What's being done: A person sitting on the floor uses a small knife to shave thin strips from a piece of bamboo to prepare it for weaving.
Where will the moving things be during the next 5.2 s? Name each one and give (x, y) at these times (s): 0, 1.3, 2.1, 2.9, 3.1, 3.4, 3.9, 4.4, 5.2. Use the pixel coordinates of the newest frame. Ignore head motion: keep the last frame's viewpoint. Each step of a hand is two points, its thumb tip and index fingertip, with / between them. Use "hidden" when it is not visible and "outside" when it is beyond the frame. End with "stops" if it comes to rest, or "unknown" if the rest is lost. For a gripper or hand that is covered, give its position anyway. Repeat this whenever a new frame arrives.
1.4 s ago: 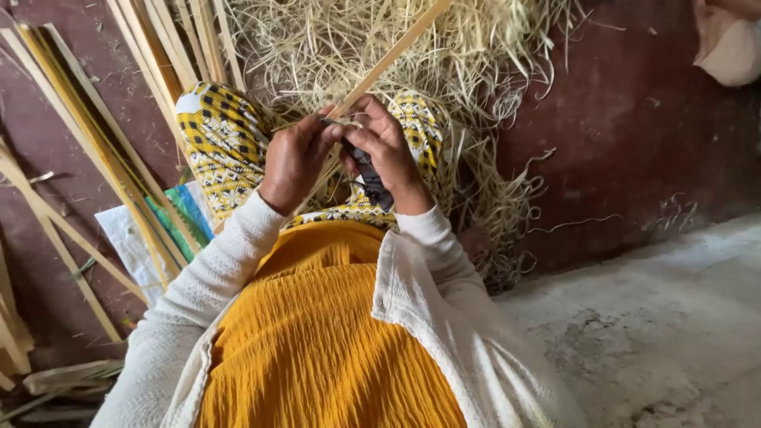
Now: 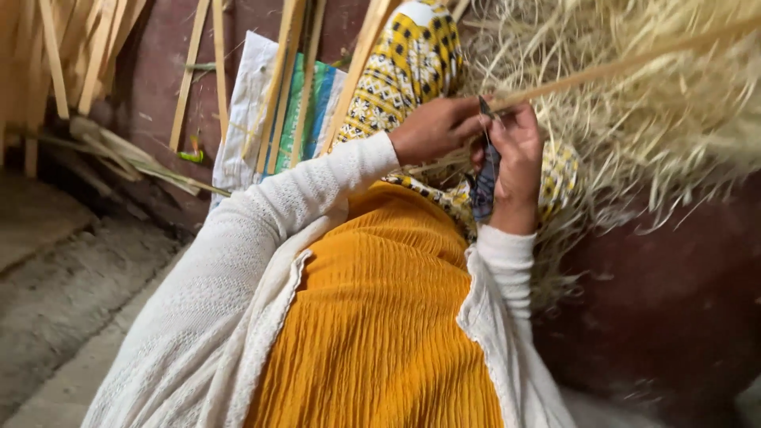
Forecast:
thin bamboo strip: (559, 84) (485, 94) (461, 108) (456, 83) (484, 82) (485, 89) (470, 108) (442, 129) (473, 110)
small knife with dark cloth-wrapped handle: (487, 164) (480, 157) (518, 132) (509, 150) (480, 150) (486, 151) (511, 144) (564, 120) (468, 164)
left hand: (491, 126)/(484, 127) (477, 112)/(464, 124) (435, 125)/(412, 149) (435, 93)/(436, 108) (470, 92)/(467, 106) (473, 101)/(467, 111) (453, 117)/(448, 134) (419, 140)/(417, 151) (448, 115)/(443, 120)
right hand: (495, 117)/(502, 108) (485, 110)/(486, 104) (528, 92)/(533, 93) (519, 108)/(536, 62) (484, 113)/(498, 77) (485, 115)/(493, 101) (523, 105)/(531, 93) (593, 78)/(598, 62) (471, 128)/(475, 98)

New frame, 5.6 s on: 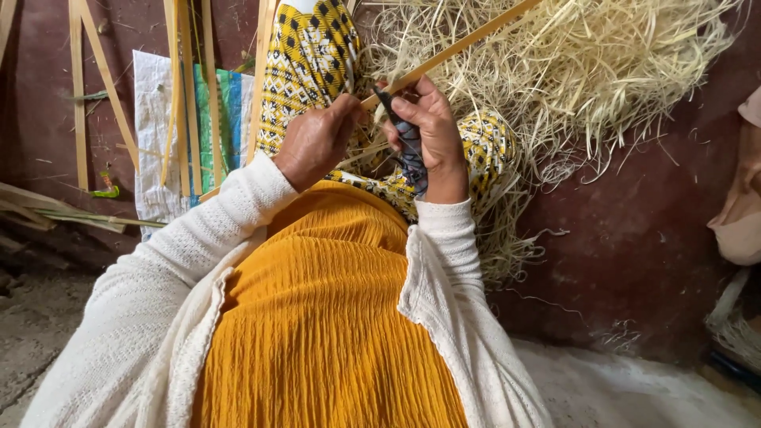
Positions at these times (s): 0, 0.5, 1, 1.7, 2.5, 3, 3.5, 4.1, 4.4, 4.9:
thin bamboo strip: (376, 99) (362, 113) (361, 111) (337, 132) (391, 86) (381, 101) (366, 120) (331, 141) (347, 114) (366, 118)
small knife with dark cloth-wrapped handle: (407, 138) (451, 117) (421, 128) (487, 105) (402, 138) (428, 121) (441, 113) (496, 99) (457, 125) (396, 148)
left hand: (354, 114)/(357, 118) (337, 131)/(338, 135) (338, 131)/(340, 128) (315, 145)/(318, 148) (365, 109)/(368, 116) (360, 123)/(365, 132) (351, 135)/(355, 145) (310, 158)/(315, 168) (323, 127)/(335, 150) (342, 129)/(335, 153)
right hand: (395, 103)/(394, 81) (450, 75)/(452, 58) (411, 93)/(411, 72) (496, 53)/(490, 40) (390, 106)/(386, 85) (418, 87)/(418, 69) (439, 73)/(440, 61) (512, 61)/(516, 40) (454, 87)/(453, 52) (380, 118)/(375, 100)

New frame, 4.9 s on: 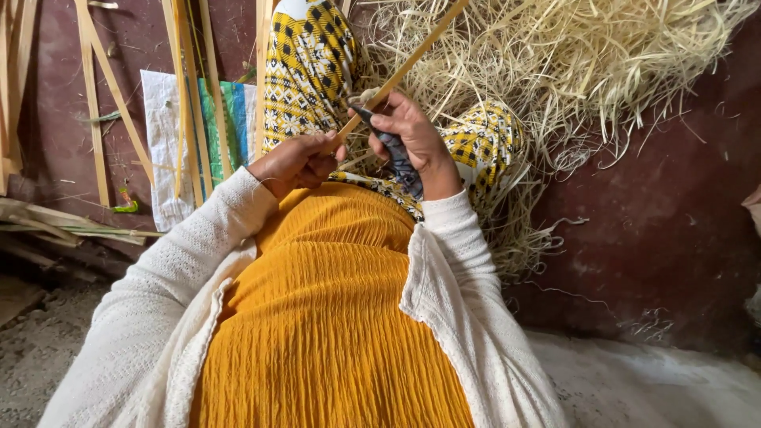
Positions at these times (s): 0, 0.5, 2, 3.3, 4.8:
thin bamboo strip: (358, 119) (349, 127) (343, 90) (366, 81) (325, 130)
small knife with dark cloth-wrapped handle: (392, 146) (413, 125) (394, 117) (383, 138) (539, 98)
left hand: (335, 132)/(330, 157) (322, 144)/(330, 168) (343, 101)/(354, 67) (366, 108)/(359, 120) (310, 147)/(296, 177)
right hand: (373, 117)/(367, 100) (399, 93)/(393, 71) (381, 81)/(378, 69) (371, 102)/(378, 60) (566, 44)/(574, 32)

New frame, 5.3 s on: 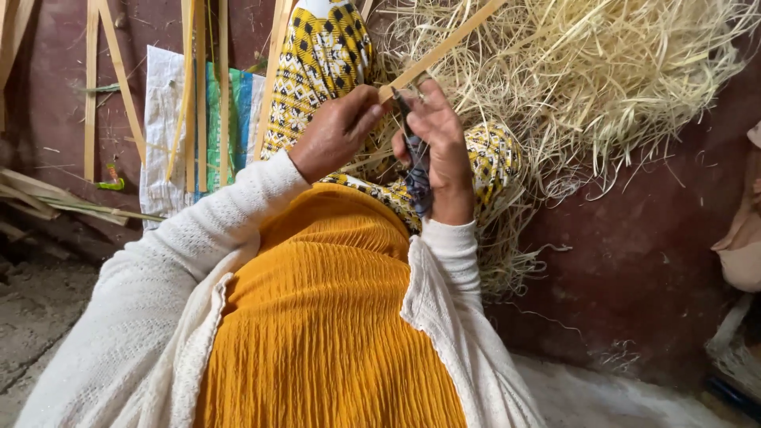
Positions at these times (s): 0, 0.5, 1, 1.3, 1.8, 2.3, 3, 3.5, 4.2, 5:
thin bamboo strip: (394, 87) (400, 92) (398, 93) (398, 96) (402, 113) (389, 146) (423, 121) (430, 127) (406, 143) (406, 136)
small knife with dark cloth-wrapped handle: (415, 151) (407, 157) (406, 155) (412, 152) (446, 145) (491, 150) (419, 172) (430, 171) (462, 165) (433, 168)
left hand: (379, 108)/(382, 109) (394, 120)/(386, 124) (398, 116)/(382, 131) (395, 121)/(378, 137) (379, 128)/(374, 152) (373, 162)/(369, 173) (412, 137)/(414, 139) (423, 141)/(414, 145) (397, 152)/(387, 168) (395, 148)/(384, 161)
right hand: (411, 115)/(414, 87) (400, 118)/(406, 94) (403, 119)/(406, 100) (410, 114)/(412, 96) (451, 101)/(456, 83) (509, 116)/(519, 91) (426, 140)/(426, 106) (428, 141)/(425, 126) (463, 131)/(465, 120) (430, 138)/(429, 127)

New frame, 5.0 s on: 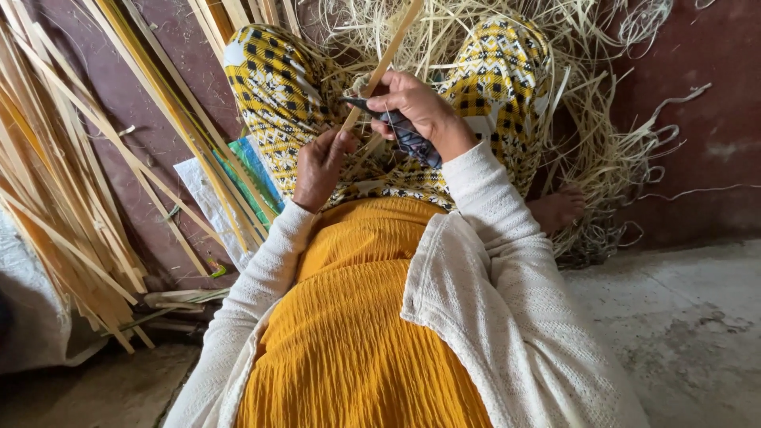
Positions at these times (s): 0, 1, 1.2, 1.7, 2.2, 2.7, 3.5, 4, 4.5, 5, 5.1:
thin bamboo strip: (353, 115) (334, 172) (315, 172) (354, 82) (358, 109) (343, 158) (321, 73) (327, 75) (331, 67) (338, 83) (338, 89)
small knife with dark cloth-wrapped handle: (398, 126) (441, 93) (495, 64) (394, 120) (421, 96) (448, 73) (380, 115) (375, 131) (375, 128) (390, 109) (388, 110)
left hand: (347, 136)/(353, 150) (325, 190)/(333, 204) (306, 196)/(313, 212) (345, 106)/(357, 123) (344, 134)/(358, 155) (335, 175)/(345, 197) (334, 105)/(342, 107) (336, 105)/(345, 112) (340, 90)/(342, 114) (347, 113)/(341, 145) (338, 114)/(340, 148)
right hand: (373, 102)/(366, 92) (422, 57)/(419, 44) (501, 14)/outside (359, 94)/(351, 79) (398, 64)/(400, 52) (433, 32)/(421, 12) (354, 80)/(340, 38) (345, 92)/(334, 52) (343, 88)/(341, 70) (366, 70)/(360, 56) (365, 73)/(358, 59)

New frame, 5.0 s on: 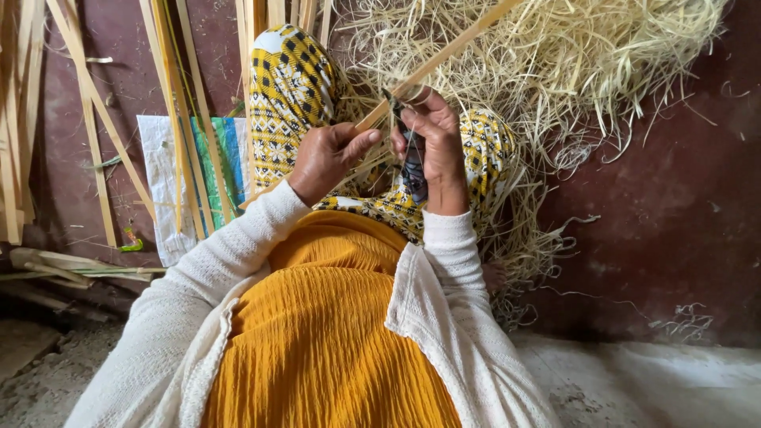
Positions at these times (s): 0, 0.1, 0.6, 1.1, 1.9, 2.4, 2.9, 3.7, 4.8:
thin bamboo strip: (383, 108) (378, 113) (366, 151) (355, 115) (387, 112) (364, 139) (340, 173) (380, 101) (371, 148)
small knife with dark cloth-wrapped handle: (410, 146) (409, 147) (461, 134) (422, 147) (399, 159) (416, 150) (453, 140) (398, 149) (439, 135)
left hand: (381, 135)/(360, 159) (371, 133)/(355, 161) (345, 178)/(330, 204) (345, 139)/(343, 148) (361, 139)/(362, 148) (349, 162)/(347, 173) (326, 195)/(328, 199) (371, 117)/(378, 123) (361, 165)/(366, 178)
right hand: (405, 109)/(404, 96) (403, 111)/(401, 98) (475, 88)/(474, 67) (417, 115)/(416, 74) (383, 128)/(385, 117) (402, 119)/(406, 108) (452, 110)/(453, 97) (387, 117)/(386, 88) (435, 102)/(432, 85)

